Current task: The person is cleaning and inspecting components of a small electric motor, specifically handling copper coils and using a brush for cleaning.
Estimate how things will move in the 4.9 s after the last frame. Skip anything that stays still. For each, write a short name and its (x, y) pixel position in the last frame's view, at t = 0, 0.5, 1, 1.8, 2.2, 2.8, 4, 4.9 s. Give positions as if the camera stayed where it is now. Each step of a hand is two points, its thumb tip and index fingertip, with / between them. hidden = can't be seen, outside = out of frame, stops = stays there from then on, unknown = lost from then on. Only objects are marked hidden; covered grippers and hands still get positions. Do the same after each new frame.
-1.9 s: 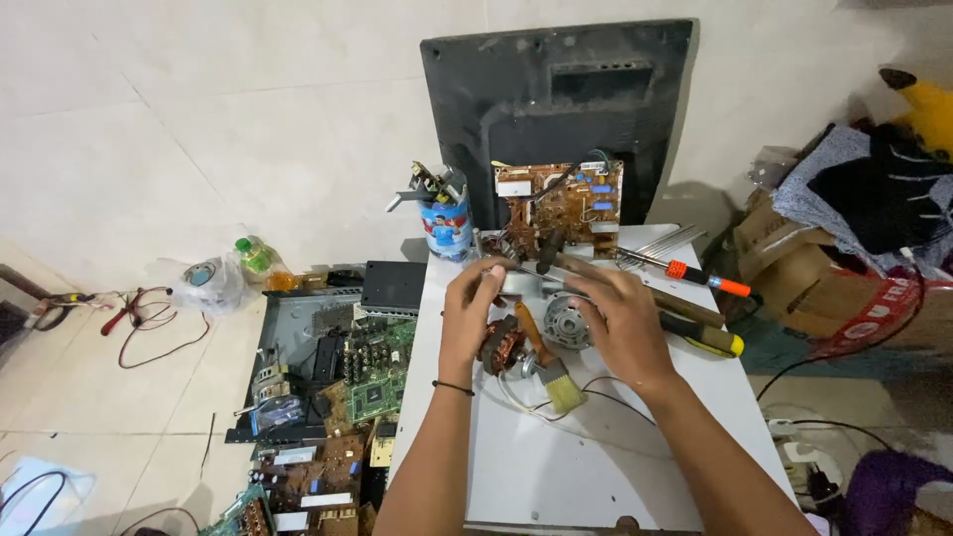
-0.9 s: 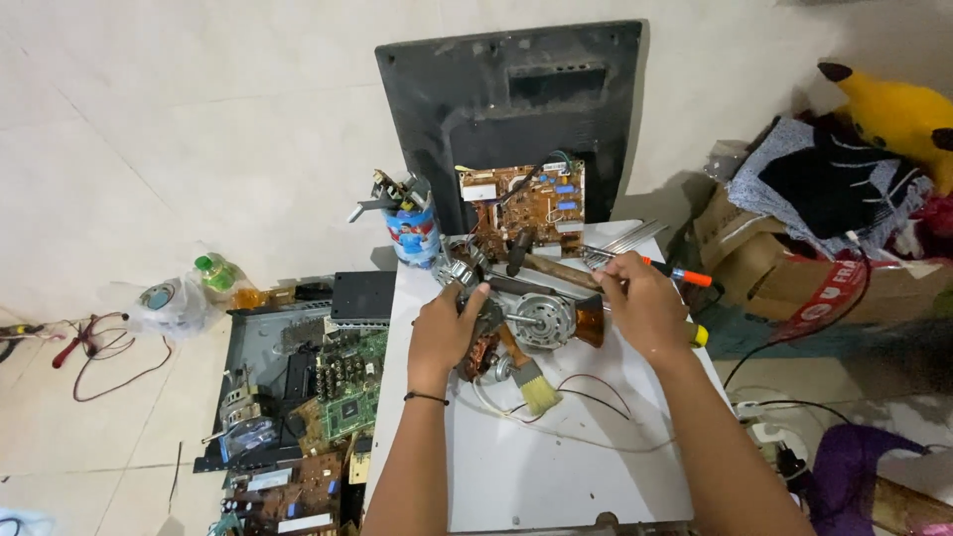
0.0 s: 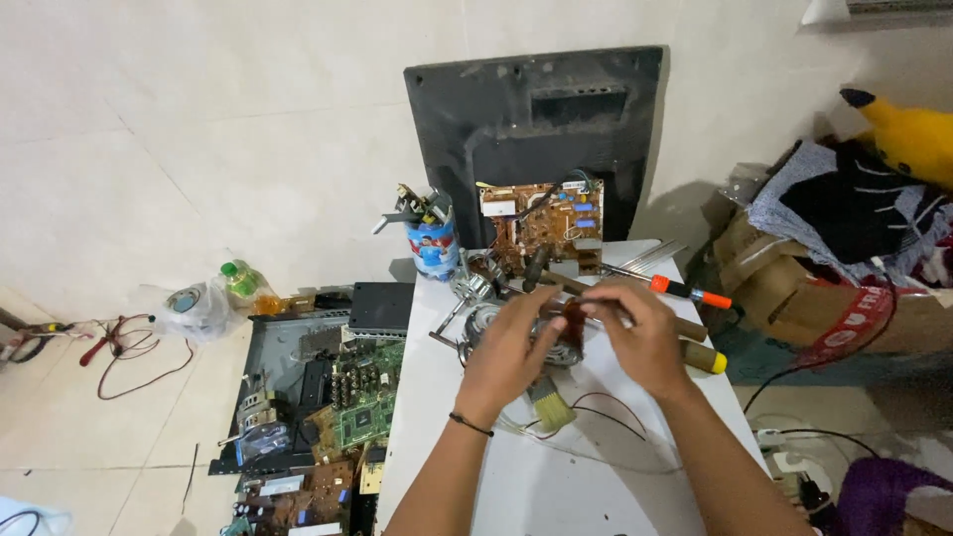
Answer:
flared copper coil with dark core: (570, 322) (541, 306) (542, 314) (547, 319) (517, 317) (500, 302) (424, 291) (437, 290)
motor stator with copper windings and wires: (496, 368) (496, 368) (496, 368) (496, 368) (496, 368) (496, 368) (510, 356) (533, 347)
left hand: (560, 322)/(555, 290) (533, 306)/(527, 284) (535, 307)/(533, 286) (539, 311)/(540, 285) (528, 315)/(537, 298) (499, 289)/(504, 280) (411, 285)/(413, 275) (424, 286)/(426, 275)
right hand: (590, 303)/(586, 299) (558, 327)/(574, 288) (564, 315)/(560, 302) (596, 289)/(584, 286) (607, 285)/(598, 284) (616, 283)/(604, 282) (498, 387)/(512, 324) (541, 368)/(527, 323)

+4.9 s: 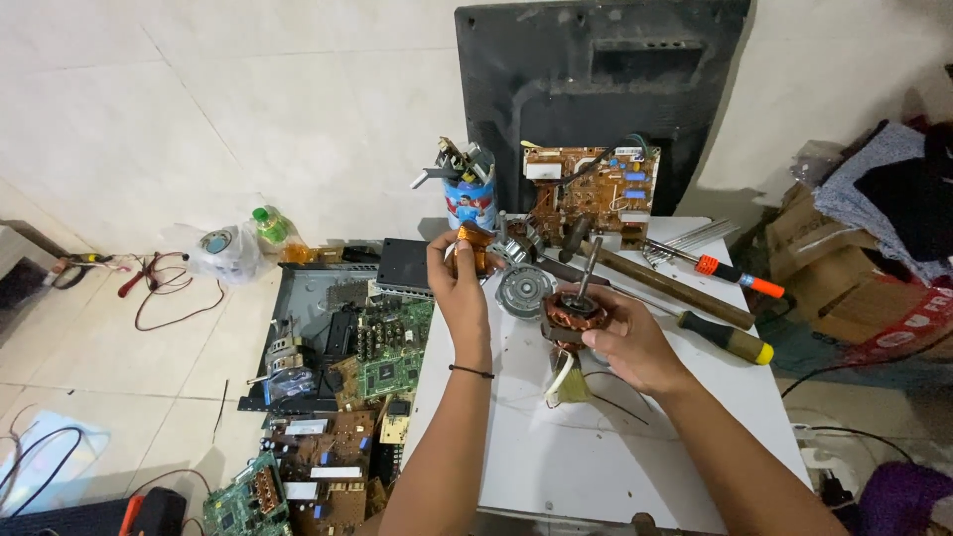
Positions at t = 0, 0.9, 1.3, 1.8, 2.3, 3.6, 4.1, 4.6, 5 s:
flared copper coil with dark core: (475, 250) (492, 256) (495, 257) (496, 258) (524, 296) (553, 349) (543, 355) (533, 356) (524, 354)
motor stator with copper windings and wires: (573, 320) (576, 339) (576, 335) (571, 333) (589, 315) (582, 299) (565, 312) (560, 316) (548, 312)
silver rotor with long shaft: (578, 298) (573, 314) (575, 310) (568, 309) (598, 292) (587, 271) (592, 299) (591, 305) (583, 297)
small black ring: (575, 305) (576, 320) (575, 316) (568, 315) hidden (585, 277) (602, 281) (618, 285) (613, 300)
left hand: (462, 244)/(464, 233) (474, 249)/(481, 234) (481, 251)/(487, 237) (484, 252)/(491, 238) (506, 252)/(527, 267) (590, 319)/(574, 286) (581, 347)/(566, 296) (571, 349)/(558, 299) (563, 340)/(546, 298)
right hand: (579, 342)/(566, 294) (596, 348)/(568, 306) (585, 348)/(565, 305) (575, 348)/(565, 308) (587, 312)/(576, 281) (590, 296)/(602, 261) (586, 315)/(582, 290) (615, 296)/(613, 266) (645, 274)/(627, 256)

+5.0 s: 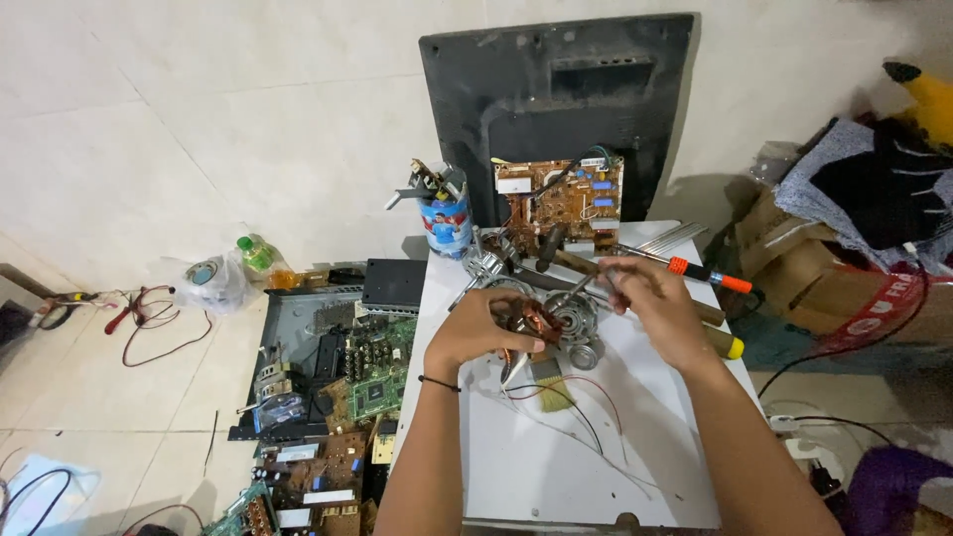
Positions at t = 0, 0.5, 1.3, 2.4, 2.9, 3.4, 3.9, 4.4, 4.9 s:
flared copper coil with dark core: (506, 362) (504, 362) (510, 363) (512, 364) (497, 365) (488, 368) (488, 354) (530, 360) (524, 363)
motor stator with copper windings and wires: (526, 319) (523, 318) (533, 323) (536, 322) (517, 321) (511, 330) (516, 338) stops
silver rotor with long shaft: (560, 302) (558, 303) (563, 309) (585, 291) (584, 297) (580, 299) (576, 301) (554, 299) (548, 302)
small black ring: (587, 303) (585, 319) (569, 314) stops
left hand: (542, 345)/(525, 306) (542, 349)/(526, 304) (547, 352)/(535, 307) (548, 355)/(537, 305) (530, 353)/(516, 305) (522, 358)/(506, 317) (518, 322)/(508, 296) (546, 320)/(548, 289) (547, 325)/(547, 288)
right hand: (615, 277)/(599, 261) (583, 338)/(577, 309) (611, 277)/(608, 260) (635, 265)/(626, 258) (623, 267)/(622, 261) (624, 268)/(620, 262) (621, 271)/(616, 265) (595, 282)/(593, 268) (576, 304)/(578, 281)

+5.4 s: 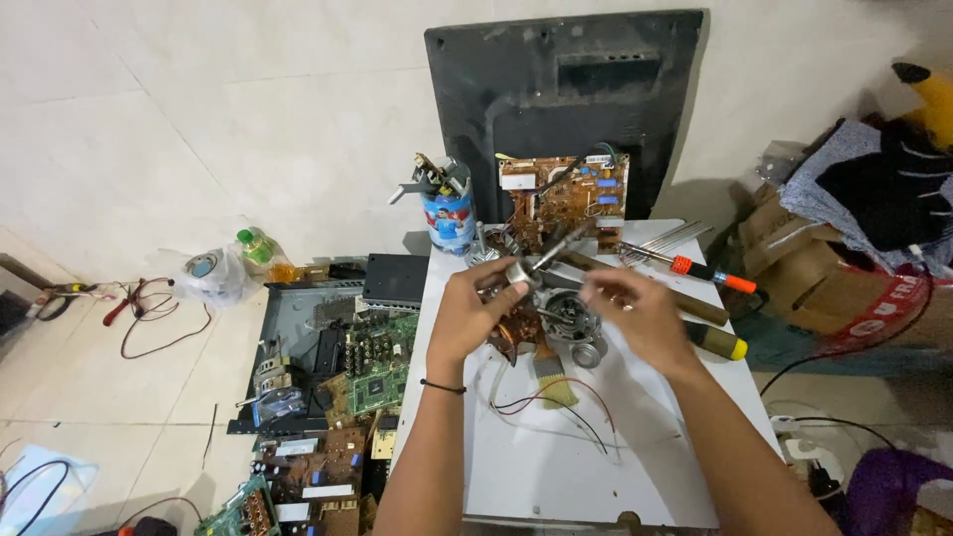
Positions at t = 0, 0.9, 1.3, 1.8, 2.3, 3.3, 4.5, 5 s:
flared copper coil with dark core: (521, 340) (513, 312) (539, 308) (559, 305) (589, 312) (608, 326) (613, 307) (609, 306)
silver rotor with long shaft: (523, 275) (499, 245) (522, 254) (537, 261) (504, 245) (543, 268) (539, 270) (544, 278)
left hand: (522, 289)/(516, 263) (494, 260)/(485, 237) (524, 272)/(501, 238) (550, 279)/(521, 244) (491, 265)/(500, 248) (515, 261)/(542, 245) (528, 266)/(536, 259) (525, 265)/(542, 270)
right hand: (584, 298)/(588, 278) (556, 318)/(544, 313) (547, 305)/(534, 287) (559, 295)/(546, 281) (603, 270)/(589, 274) (600, 274)/(586, 276) (568, 302)/(571, 290) (575, 299)/(572, 299)

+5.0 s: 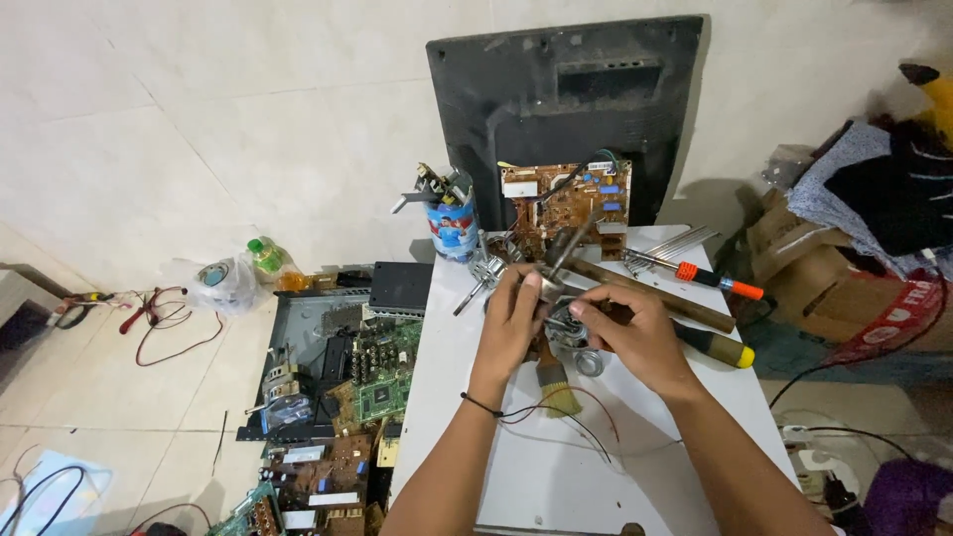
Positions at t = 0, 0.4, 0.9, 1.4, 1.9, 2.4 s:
silver rotor with long shaft: (548, 289) (558, 303) (562, 323) (592, 289) (590, 287) (585, 293)
left hand: (528, 276)/(546, 280) (533, 283)/(553, 275) (549, 291)/(569, 263) (534, 279)/(533, 289) (581, 307)/(586, 267) (581, 305)/(583, 268)
right hand: (579, 310)/(577, 310) (580, 315)/(576, 292) (571, 351)/(566, 300) (594, 311)/(599, 274) (590, 309)/(598, 271) (585, 315)/(591, 276)

